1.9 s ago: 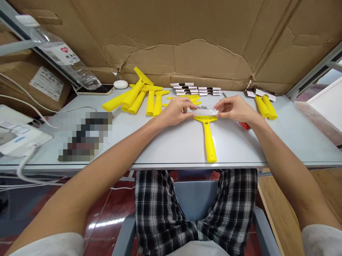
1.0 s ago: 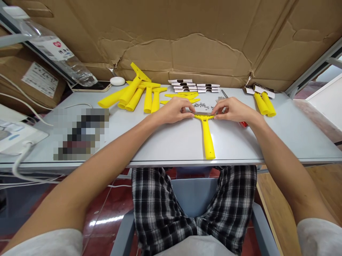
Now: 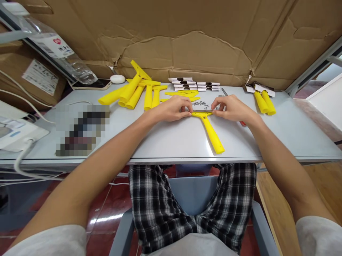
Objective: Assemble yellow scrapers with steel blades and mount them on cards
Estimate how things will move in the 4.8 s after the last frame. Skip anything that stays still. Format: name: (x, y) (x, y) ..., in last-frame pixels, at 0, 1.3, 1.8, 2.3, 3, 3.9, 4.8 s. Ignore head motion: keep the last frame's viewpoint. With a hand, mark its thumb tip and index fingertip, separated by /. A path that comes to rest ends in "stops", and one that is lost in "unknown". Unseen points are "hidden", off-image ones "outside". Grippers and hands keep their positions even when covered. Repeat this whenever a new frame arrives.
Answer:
yellow scraper handle: (211, 132) (208, 133) (204, 135) (205, 136) (204, 137) (204, 137) (208, 132)
left hand: (190, 114)/(190, 115) (195, 115)/(195, 113) (194, 116)/(195, 113) (195, 117)/(195, 114) (193, 117)/(191, 113) (196, 117)/(197, 115) (195, 115)/(196, 114)
right hand: (213, 113)/(212, 110) (212, 111)/(208, 110) (214, 112)/(210, 111) (213, 112)/(212, 111) (209, 109)/(213, 107) (207, 116)/(212, 116) (213, 114)/(209, 114)

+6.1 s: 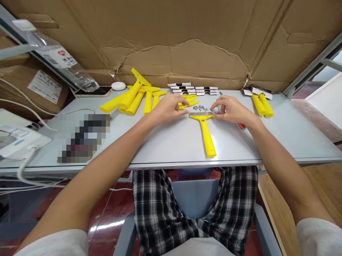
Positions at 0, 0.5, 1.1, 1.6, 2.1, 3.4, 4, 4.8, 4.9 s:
yellow clamp plate: hidden (175, 106) (176, 107) (190, 100) (198, 105) (202, 114) stops
left hand: (188, 112)/(188, 107) (174, 107)/(176, 103) (171, 102)/(177, 100) (190, 100)/(188, 91) (193, 107)/(191, 99) (192, 115)/(192, 112) stops
right hand: (213, 117)/(211, 110) (223, 110)/(222, 104) (223, 110)/(222, 104) (207, 109)/(208, 104) (206, 109)/(207, 105) (212, 113)/(209, 110) (212, 114)/(209, 111) (210, 117)/(206, 112) (210, 117)/(206, 113)

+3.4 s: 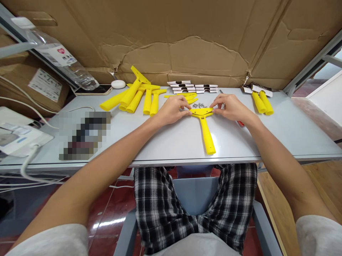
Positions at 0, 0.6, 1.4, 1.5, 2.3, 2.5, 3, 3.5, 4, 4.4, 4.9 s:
left hand: (192, 113)/(191, 110) (191, 114)/(192, 111) (192, 115)/(192, 111) (192, 115)/(192, 112) (191, 113)/(193, 114) (191, 112)/(193, 113) (191, 112)/(192, 112) (189, 112)/(191, 112) (194, 132)/(193, 121) (191, 129)/(194, 121) (190, 129)/(191, 119)
right hand: (212, 111)/(208, 108) (211, 112)/(209, 109) (209, 115)/(206, 110) (210, 115)/(206, 111) (211, 113)/(207, 113) (212, 112)/(208, 113) (214, 111)/(208, 112) (215, 110)/(211, 109) (215, 129)/(214, 117) stops

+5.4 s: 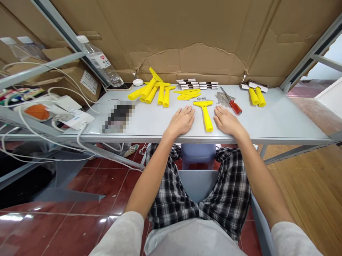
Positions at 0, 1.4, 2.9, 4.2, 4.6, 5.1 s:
right hand: (214, 117)/(213, 110) (214, 104)/(215, 104) (204, 97)/(204, 99) (199, 100)/(196, 103) (209, 94)/(205, 96) (209, 93)/(208, 95)

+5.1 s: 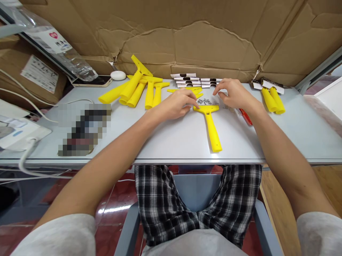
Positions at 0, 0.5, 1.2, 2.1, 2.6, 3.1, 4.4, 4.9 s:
right hand: (216, 95)/(212, 96) (215, 95)/(213, 97) (213, 98)/(209, 101) (215, 101)/(207, 105) (217, 101)/(207, 105) (216, 101)/(207, 105) (217, 100)/(210, 107) (220, 100)/(212, 106)

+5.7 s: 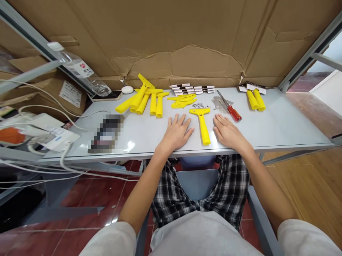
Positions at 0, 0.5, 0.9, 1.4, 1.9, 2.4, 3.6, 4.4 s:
yellow scraper handle: (203, 127) (203, 127) (203, 127) (200, 128) (200, 121) (200, 120) (183, 117) (183, 120)
yellow clamp plate: (200, 112) (200, 112) (200, 111) (203, 113) (205, 115) (204, 115) (194, 103) (195, 105)
small steel blade: hidden hidden hidden hidden hidden hidden (215, 103) (202, 106)
left hand: (193, 129)/(191, 120) (191, 129)/(190, 120) (200, 120)/(195, 115) (202, 125)/(199, 114) (199, 123)/(198, 112) (200, 122)/(198, 115) (190, 118)/(187, 115) (191, 121)/(189, 118)

